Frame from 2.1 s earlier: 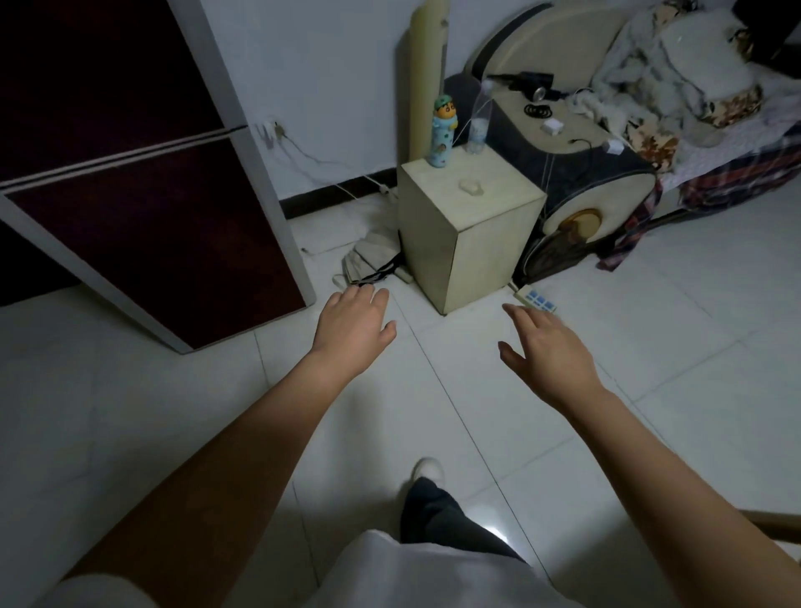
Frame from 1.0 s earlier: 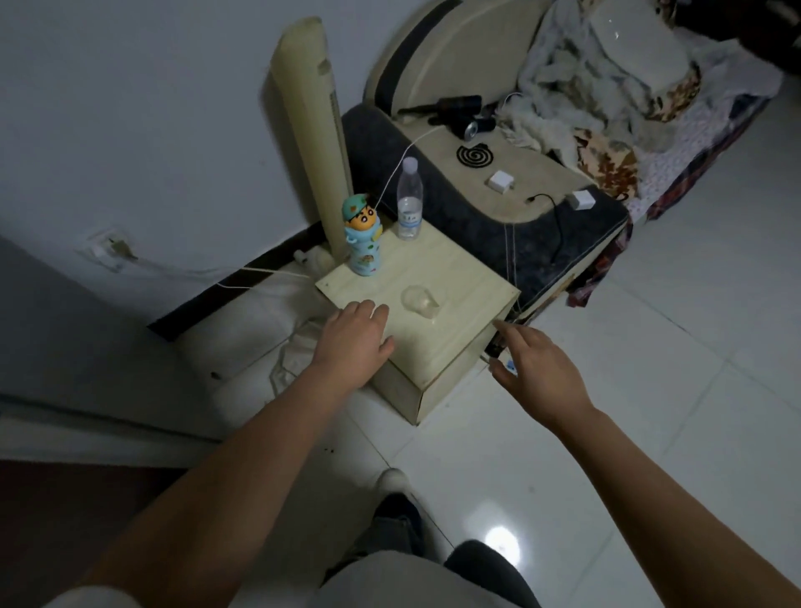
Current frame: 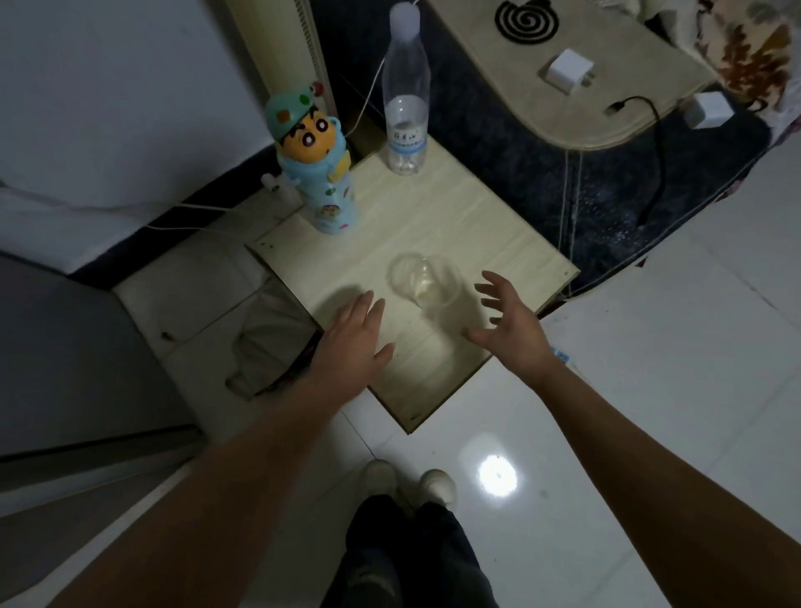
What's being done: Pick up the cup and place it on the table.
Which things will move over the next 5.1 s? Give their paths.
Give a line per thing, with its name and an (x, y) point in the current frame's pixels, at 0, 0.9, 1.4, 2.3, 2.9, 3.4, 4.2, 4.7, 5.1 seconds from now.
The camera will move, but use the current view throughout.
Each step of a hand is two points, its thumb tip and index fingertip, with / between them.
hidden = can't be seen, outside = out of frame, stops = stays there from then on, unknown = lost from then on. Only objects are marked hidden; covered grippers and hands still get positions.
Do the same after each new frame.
clear plastic cup: (428, 281) (433, 277) (522, 259) outside hidden hidden hidden hidden hidden
left hand: (392, 335)/(380, 290) (389, 349)/(381, 310) (451, 275)/(473, 286) outside unknown
right hand: (457, 332)/(481, 272) (418, 301)/(445, 257) (506, 308)/(548, 227) unknown

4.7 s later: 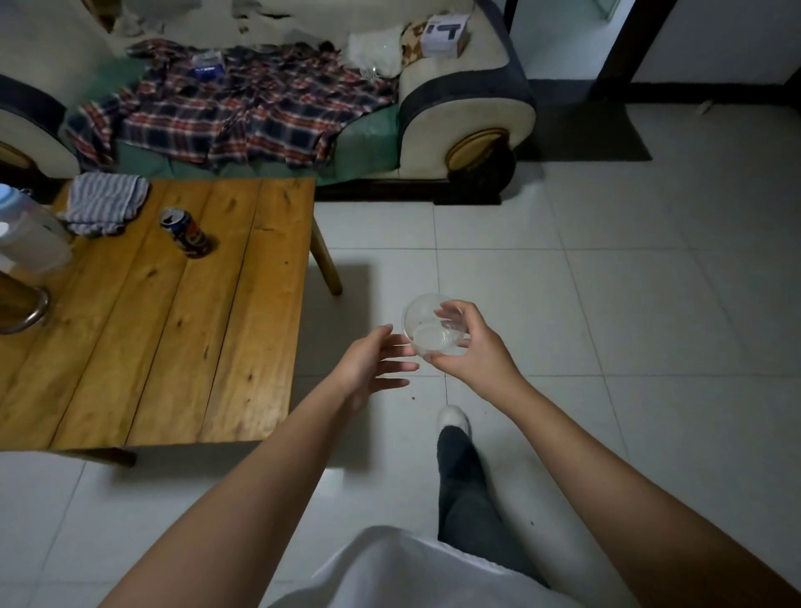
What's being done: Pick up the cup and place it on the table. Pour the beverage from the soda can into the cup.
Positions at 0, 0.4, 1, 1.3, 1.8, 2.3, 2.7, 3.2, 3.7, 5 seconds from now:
clear plastic cup: (434, 326) (423, 213) (312, 181) (238, 185) (172, 247) (164, 285) (177, 286) (180, 290) (179, 290) (111, 203)
blue soda can: (185, 233) (185, 233) (185, 233) (185, 233) (185, 233) (185, 233) (185, 233) (185, 233) (186, 232) (102, 132)
left hand: (389, 328)/(411, 341) (389, 229)/(410, 237) (288, 206)/(308, 207) (220, 209)/(240, 207) (157, 269)/(172, 260) (165, 300)/(170, 291) (183, 300)/(183, 296) (188, 302)/(179, 297) (199, 277)/(164, 299) (128, 190)/(78, 199)
right hand: (421, 354)/(437, 307) (421, 234)/(423, 195) (316, 196)/(303, 169) (244, 196)/(225, 172) (185, 252)/(157, 237) (175, 285)/(150, 276) (186, 285)/(161, 279) (203, 264)/(181, 260) (201, 240)/(184, 219) (125, 146)/(70, 119)

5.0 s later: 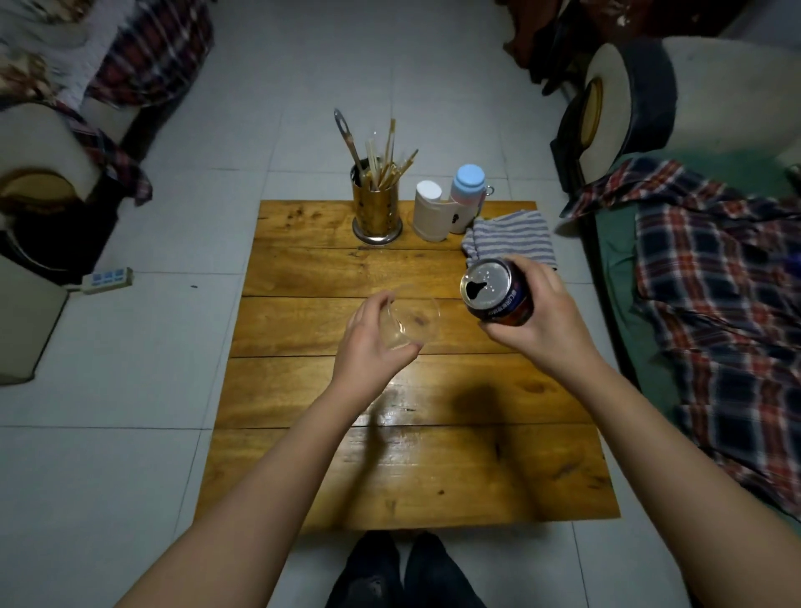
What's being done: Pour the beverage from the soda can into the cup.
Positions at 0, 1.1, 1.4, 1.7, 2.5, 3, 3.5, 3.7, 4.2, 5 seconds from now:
clear plastic cup: (408, 320) (425, 316) (422, 316) (420, 320) (418, 326) stops
blue soda can: (498, 292) (505, 277) (504, 275) (511, 275) (508, 271) (504, 269) stops
left hand: (421, 340)/(397, 292) (438, 342)/(409, 280) (437, 344)/(407, 282) (436, 348)/(406, 287) (436, 352)/(404, 291) (433, 350)/(399, 290) (434, 347)/(400, 290) (435, 349)/(401, 289) stops
right hand: (481, 327)/(499, 258) (504, 316)/(506, 228) (503, 313)/(502, 226) (505, 315)/(497, 228) (498, 316)/(484, 235) (499, 312)/(480, 234) (497, 308)/(479, 231) stops

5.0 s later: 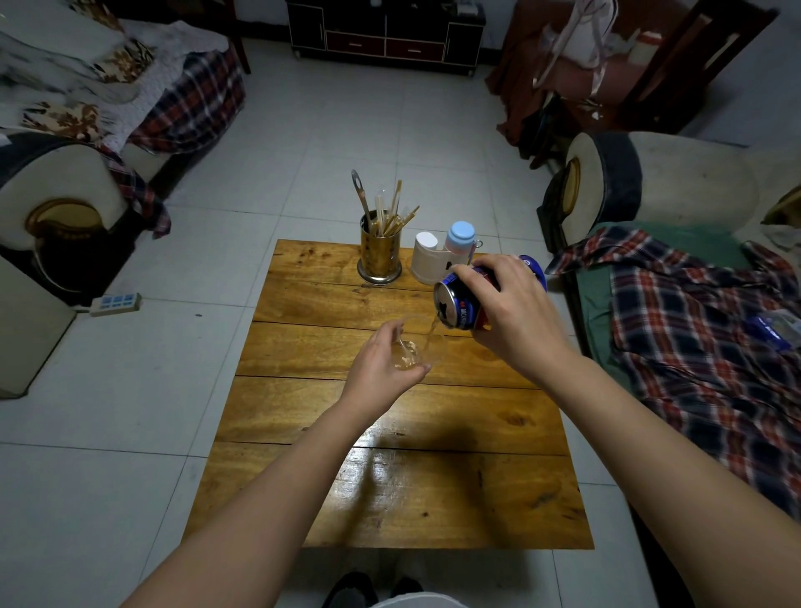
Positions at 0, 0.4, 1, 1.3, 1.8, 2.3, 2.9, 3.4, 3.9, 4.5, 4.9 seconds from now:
clear plastic cup: (416, 345) (414, 344) (412, 342) (411, 342) (410, 343) (410, 341) (409, 341) (396, 335) (391, 334) (398, 350) (400, 356)
blue soda can: (482, 295) (482, 294) (480, 291) (480, 292) (479, 291) (477, 290) (477, 290) (487, 300) (483, 328) (487, 355) (484, 367)
left hand: (430, 361)/(403, 315) (429, 362)/(400, 316) (426, 359)/(396, 314) (426, 360)/(396, 314) (427, 359)/(397, 315) (427, 356)/(396, 312) (425, 357)/(395, 313) (416, 349)/(383, 310) (408, 352)/(375, 316) (410, 367)/(381, 340) (411, 374)/(384, 350)
right hand: (475, 326)/(462, 267) (474, 326)/(461, 265) (473, 323)/(459, 263) (473, 321)/(459, 265) (472, 323)/(457, 265) (470, 322)/(455, 264) (472, 319)/(455, 262) (479, 332)/(472, 268) (472, 354)/(489, 296) (466, 372)/(493, 335) (463, 380)/(493, 349)

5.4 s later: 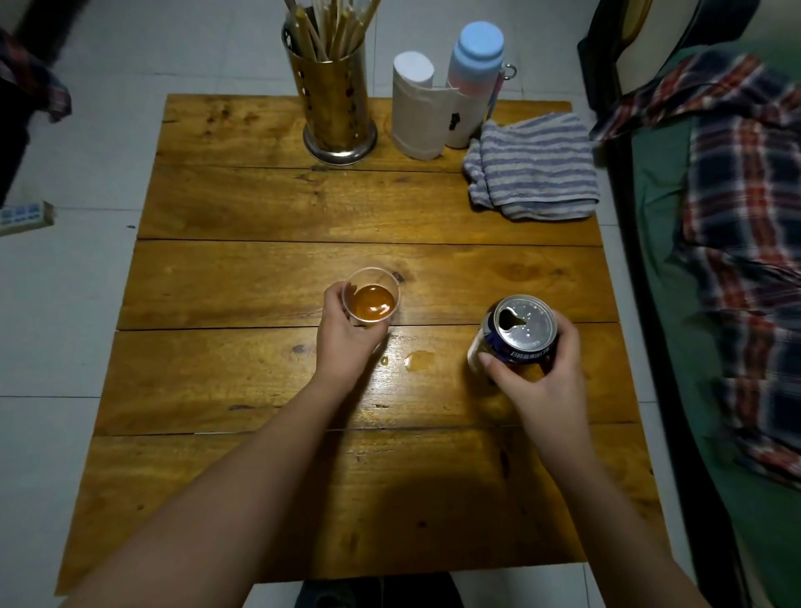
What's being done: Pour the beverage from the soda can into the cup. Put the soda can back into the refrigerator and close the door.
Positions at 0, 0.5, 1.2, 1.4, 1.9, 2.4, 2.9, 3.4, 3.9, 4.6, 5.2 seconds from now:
blue soda can: (514, 336) (521, 329) (549, 298) (482, 346) hidden hidden hidden hidden hidden hidden hidden
left hand: (396, 318)/(352, 282) (381, 323)/(335, 286) (360, 332)/(403, 341) (311, 350)/(390, 368) outside unknown
right hand: (477, 362)/(530, 305) (480, 352)/(538, 292) (480, 361)/(576, 205) (400, 435)/(500, 214) unknown

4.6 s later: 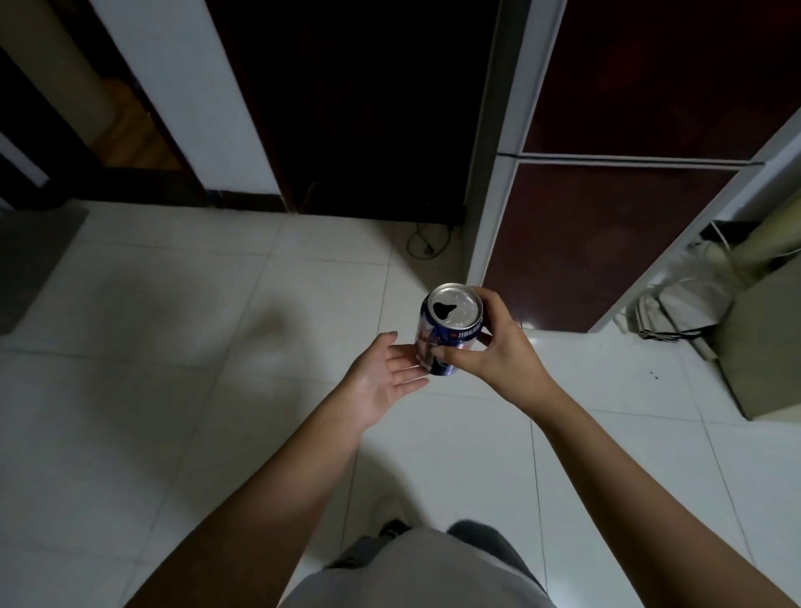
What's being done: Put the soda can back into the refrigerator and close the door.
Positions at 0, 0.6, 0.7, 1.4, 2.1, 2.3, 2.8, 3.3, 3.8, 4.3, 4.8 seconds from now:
blue soda can: (449, 328) (417, 165) (419, 144) (441, 92) (479, 98) (501, 90) (521, 76) (512, 87) (512, 89) (524, 98) (543, 134)
dark red upper refrigerator door: (663, 78) (663, 78) (663, 78) (663, 78) (663, 78) (663, 78) (738, 46) (734, 45) (738, 47) (746, 61) (750, 86)
left hand: (399, 336)/(421, 352) (386, 193)/(400, 203) (389, 172)/(402, 182) (418, 118)/(426, 123) (469, 125)/(468, 132) (488, 111)/(489, 115) (523, 81)/(516, 92) (521, 79)/(511, 86) (520, 81)/(512, 90) (536, 108)/(520, 119) (544, 131)/(555, 96)
right hand: (433, 353)/(454, 293) (406, 182)/(423, 143) (409, 161)/(425, 123) (427, 103)/(454, 75) (464, 106)/(501, 83) (483, 97)/(525, 75) (501, 81)/(547, 63) (495, 93)/(539, 71) (494, 96)/(537, 73) (505, 106)/(551, 79) (523, 143)/(574, 114)

